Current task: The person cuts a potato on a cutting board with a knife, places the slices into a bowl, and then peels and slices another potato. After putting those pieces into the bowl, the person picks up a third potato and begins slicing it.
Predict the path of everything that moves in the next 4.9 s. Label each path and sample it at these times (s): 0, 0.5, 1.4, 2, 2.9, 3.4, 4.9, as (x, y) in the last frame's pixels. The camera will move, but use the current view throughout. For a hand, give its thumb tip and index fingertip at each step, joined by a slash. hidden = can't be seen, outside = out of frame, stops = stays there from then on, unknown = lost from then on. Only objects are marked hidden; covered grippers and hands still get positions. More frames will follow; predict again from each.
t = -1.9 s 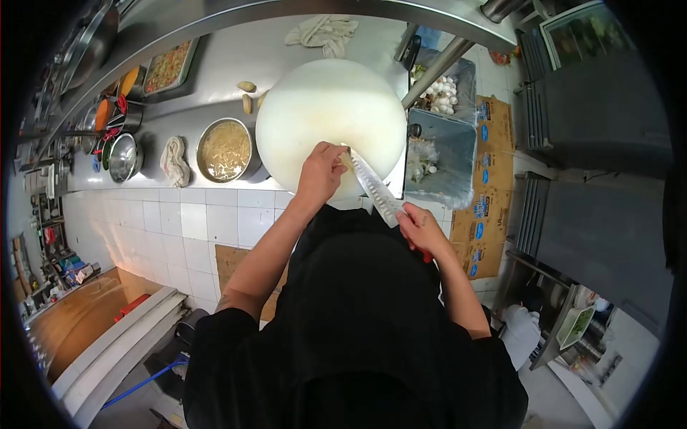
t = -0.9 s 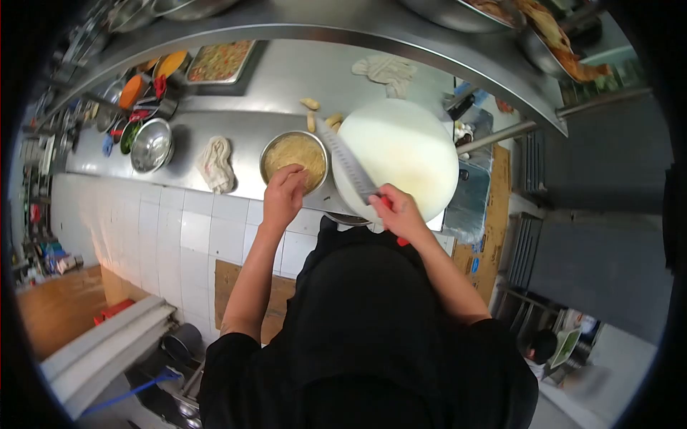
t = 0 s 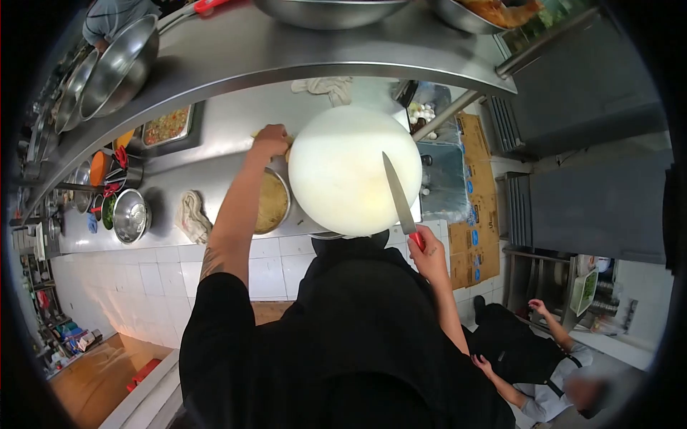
red-handled chef's knife: (403, 207) (415, 192) (399, 209) (402, 212) (388, 207) stops
peeled potato piece: (288, 144) (363, 192) (380, 201) stops
left hand: (283, 144)/(283, 137) (343, 193)/(349, 183) (368, 208)/(372, 204) (363, 211)/(371, 206) stops
right hand: (410, 241)/(413, 231) (430, 217)/(427, 207) (420, 230)/(418, 218) (432, 235)/(436, 230) (411, 225)/(416, 221) stops

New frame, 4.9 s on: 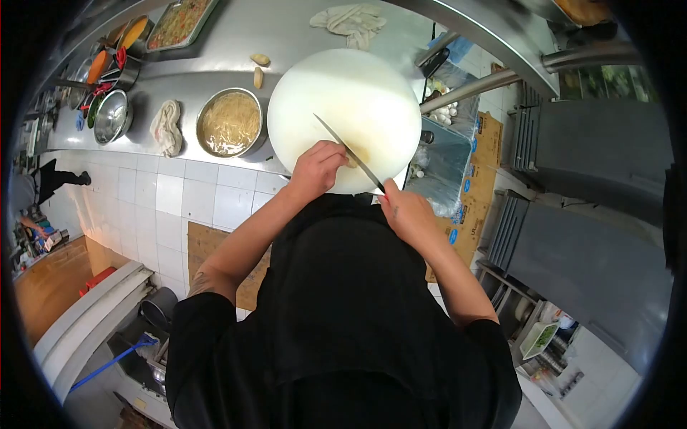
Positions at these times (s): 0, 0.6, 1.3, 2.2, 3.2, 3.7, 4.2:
right hand: (381, 198)/(391, 193) (388, 207)/(396, 200) (368, 188)/(376, 184) (385, 207)/(394, 201) (369, 192)/(378, 187) (385, 210)/(395, 206) (385, 207)/(393, 202)

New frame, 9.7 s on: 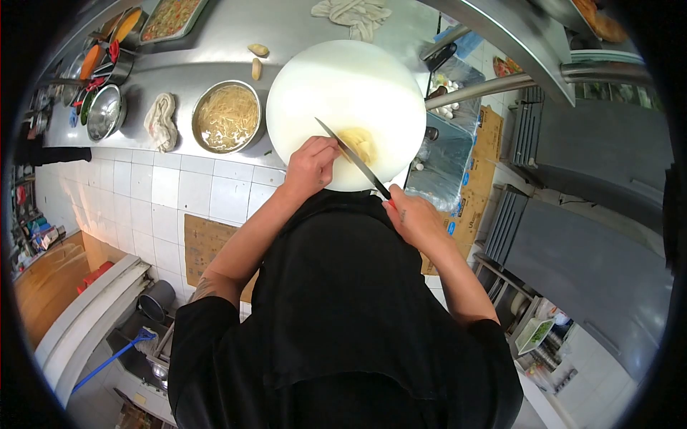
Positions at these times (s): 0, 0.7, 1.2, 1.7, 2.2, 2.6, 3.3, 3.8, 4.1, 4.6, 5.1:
red-handled chef's knife: (367, 172) (364, 169) (361, 167) (357, 164) (365, 172) (362, 169) (378, 157) (376, 155) (378, 163) (390, 114) (391, 118)
left hand: (328, 155)/(337, 154) (327, 157)/(337, 154) (327, 156)/(336, 154) (326, 157)/(334, 154) (327, 157)/(335, 154) (326, 156)/(334, 154) (322, 151)/(327, 148) (323, 159)/(324, 152) (350, 158)/(357, 142) (323, 176)/(324, 171) (345, 185)/(344, 179)
right hand: (386, 205)/(396, 200) (387, 202)/(395, 197) (382, 199)/(391, 194) (376, 196)/(386, 191) (385, 202)/(395, 197) (383, 201)/(392, 195) (386, 195)/(398, 193) (397, 193)/(410, 176) (398, 196)/(411, 182) (395, 152)/(408, 141) (352, 188)/(355, 179)

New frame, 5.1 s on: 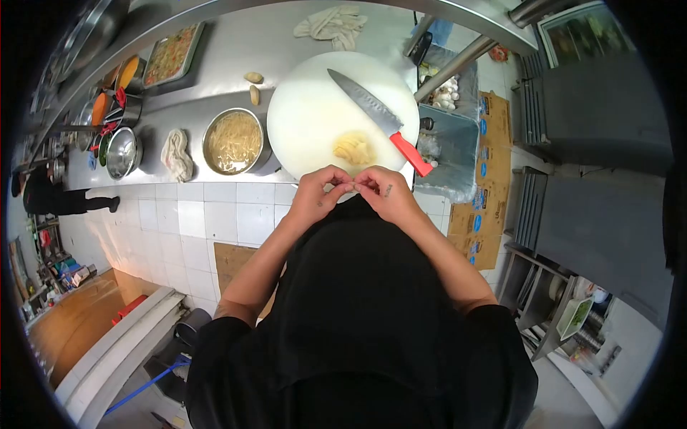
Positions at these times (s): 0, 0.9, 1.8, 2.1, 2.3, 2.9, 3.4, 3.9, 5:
left hand: (349, 187)/(348, 180) (333, 162)/(337, 153) (339, 158)/(340, 142) (341, 156)/(347, 143) (340, 157)/(345, 145) (339, 159)/(342, 149) (345, 161)/(349, 146) (349, 161)/(350, 144) (347, 161)/(344, 144)
right hand: (356, 187)/(358, 179) (355, 149)/(357, 145) (382, 143)/(381, 140) (369, 152)/(368, 142) (371, 153)/(371, 145) (362, 153)/(365, 148) (364, 162)/(364, 153) stops

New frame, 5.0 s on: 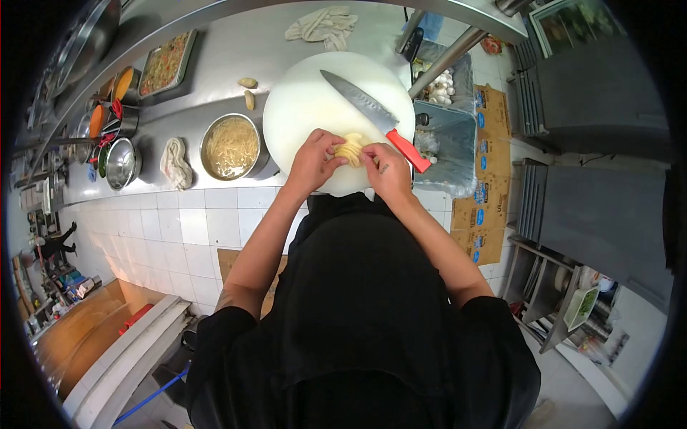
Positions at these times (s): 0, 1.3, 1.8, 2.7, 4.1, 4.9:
left hand: (344, 161)/(340, 144) (344, 166)/(340, 153) (343, 163)/(341, 149) (344, 163)/(344, 141) (343, 166)/(351, 151) (344, 160)/(353, 134)
right hand: (364, 157)/(366, 152) (358, 148)/(359, 147) (365, 159)/(367, 157) (375, 147)/(374, 144) (359, 141)/(361, 137) (377, 154)/(379, 145)

